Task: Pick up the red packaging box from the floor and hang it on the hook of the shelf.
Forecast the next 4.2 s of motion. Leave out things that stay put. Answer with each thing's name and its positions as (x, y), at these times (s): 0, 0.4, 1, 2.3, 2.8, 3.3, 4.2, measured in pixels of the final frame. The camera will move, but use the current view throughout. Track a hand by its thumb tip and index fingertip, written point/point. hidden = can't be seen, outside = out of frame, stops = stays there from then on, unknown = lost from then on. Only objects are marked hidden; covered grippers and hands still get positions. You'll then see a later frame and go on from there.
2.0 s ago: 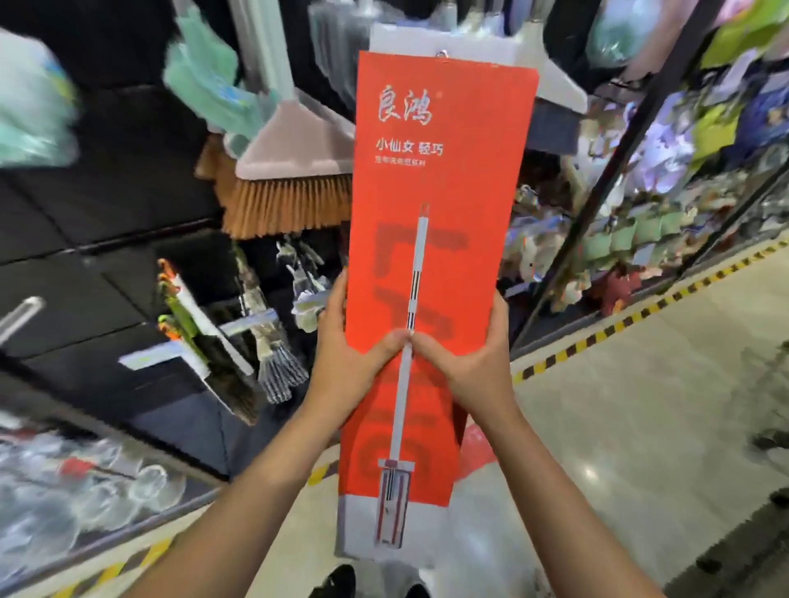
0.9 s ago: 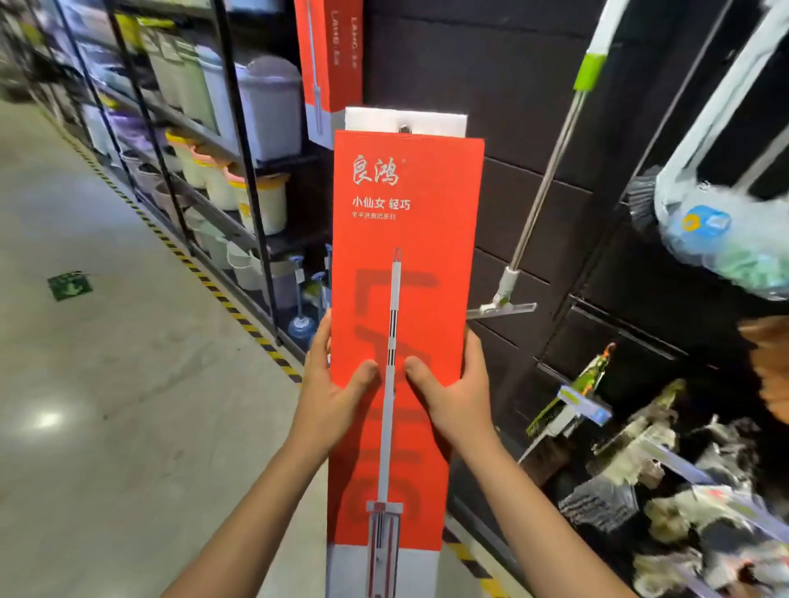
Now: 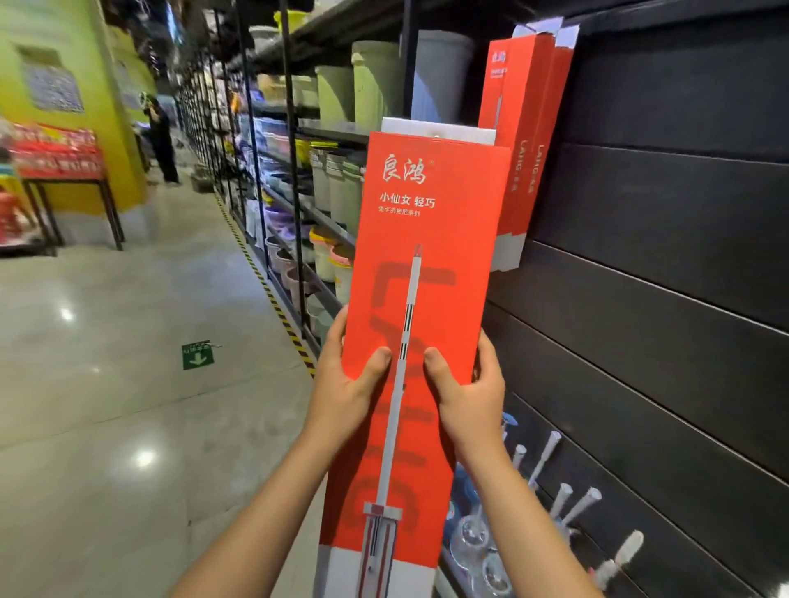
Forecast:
red mop packaging box: (404, 376) (381, 282) (377, 230) (419, 150) (436, 129) (447, 131) (465, 143)
left hand: (388, 346)/(355, 300) (369, 263)/(347, 229) (369, 215)/(357, 187) (428, 40)/(439, 33) (447, 17)/(455, 20) (461, 24)/(469, 29) (451, 131)/(463, 126)
right hand: (428, 350)/(455, 322) (398, 266)/(419, 248) (384, 212)/(411, 203) (420, 146)/(448, 128) (435, 123)/(462, 105) (444, 133)/(475, 114) (464, 141)/(496, 127)

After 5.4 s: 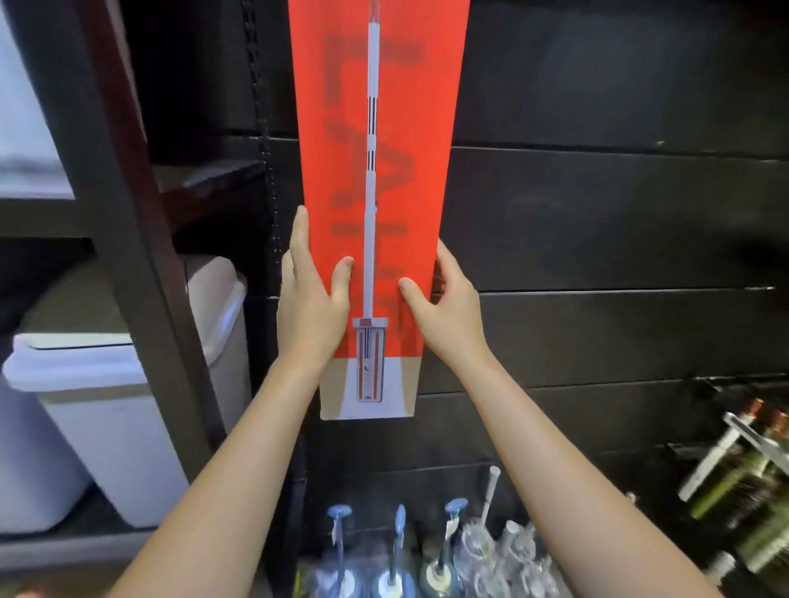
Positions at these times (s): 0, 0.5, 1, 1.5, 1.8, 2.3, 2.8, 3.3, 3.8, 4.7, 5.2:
red mop packaging box: (374, 166) (328, 257) stops
left hand: (345, 257)/(297, 208) (512, 528)/(474, 488) outside outside outside outside outside outside outside outside outside
right hand: (405, 280)/(423, 236) (575, 530)/(569, 486) outside outside outside outside outside outside outside outside outside

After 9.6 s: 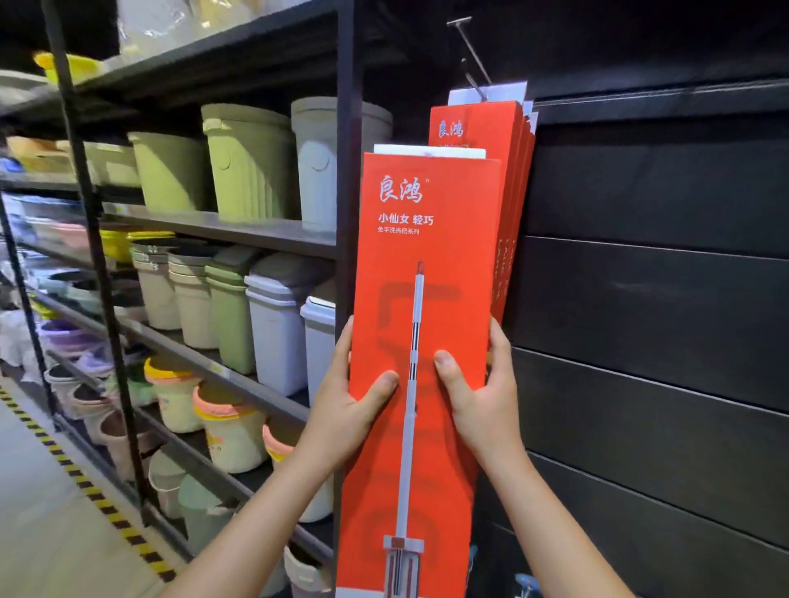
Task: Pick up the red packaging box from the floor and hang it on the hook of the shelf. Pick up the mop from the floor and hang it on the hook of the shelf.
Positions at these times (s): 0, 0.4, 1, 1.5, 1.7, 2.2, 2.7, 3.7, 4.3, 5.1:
red mop packaging box: (415, 388) (435, 305) (406, 251) (407, 220) (418, 221) (420, 216) (419, 214) (429, 238) (437, 248) (424, 318)
left hand: (397, 368)/(353, 314) (420, 299)/(393, 256) (408, 100)/(402, 79) (415, 65)/(434, 74) (429, 70)/(440, 84) (434, 67)/(435, 78) (435, 72)/(439, 77) (427, 258)/(426, 235) (428, 267)/(423, 252) (433, 548)/(440, 508)
right hand: (439, 354)/(480, 313) (456, 292)/(490, 262) (433, 260)/(470, 229) (434, 222)/(474, 189) (446, 223)/(481, 189) (442, 216)/(483, 188) (438, 223)/(482, 190) (447, 260)/(490, 232) (458, 272)/(497, 255) outside

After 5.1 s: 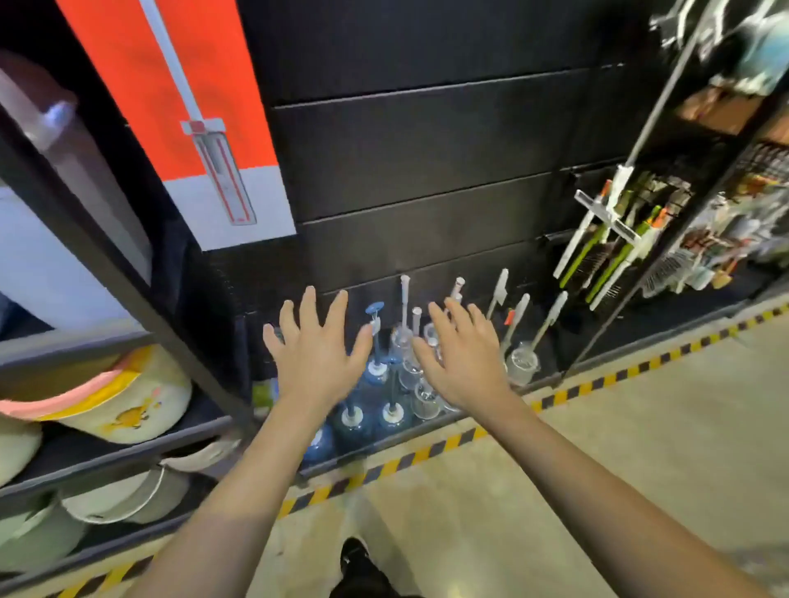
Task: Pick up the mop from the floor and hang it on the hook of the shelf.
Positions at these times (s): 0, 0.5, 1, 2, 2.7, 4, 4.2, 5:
left hand: (366, 326)/(342, 297) (652, 520)/(625, 471) outside outside outside outside outside outside
right hand: (416, 336)/(434, 308) (682, 536)/(695, 518) outside outside outside outside outside outside

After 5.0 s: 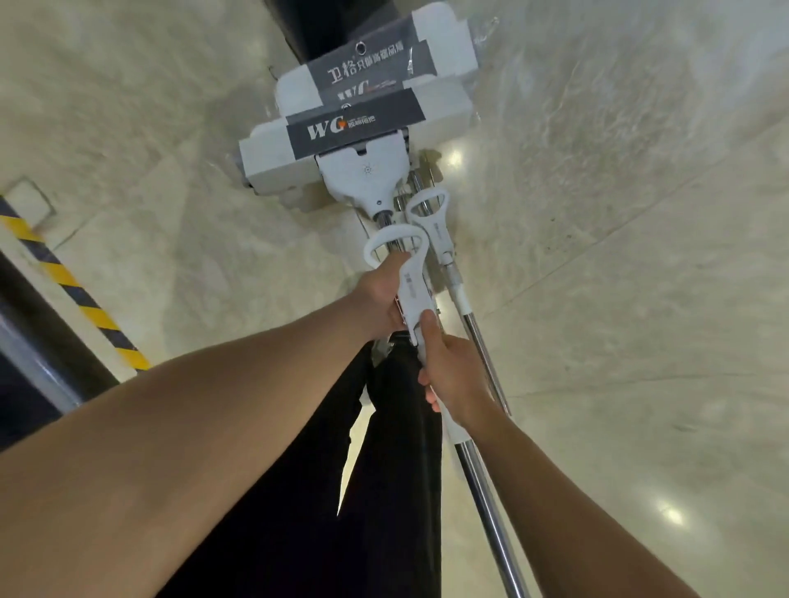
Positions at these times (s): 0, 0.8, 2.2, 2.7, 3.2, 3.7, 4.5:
white WG sponge mop: (419, 314) outside hidden hidden hidden hidden hidden

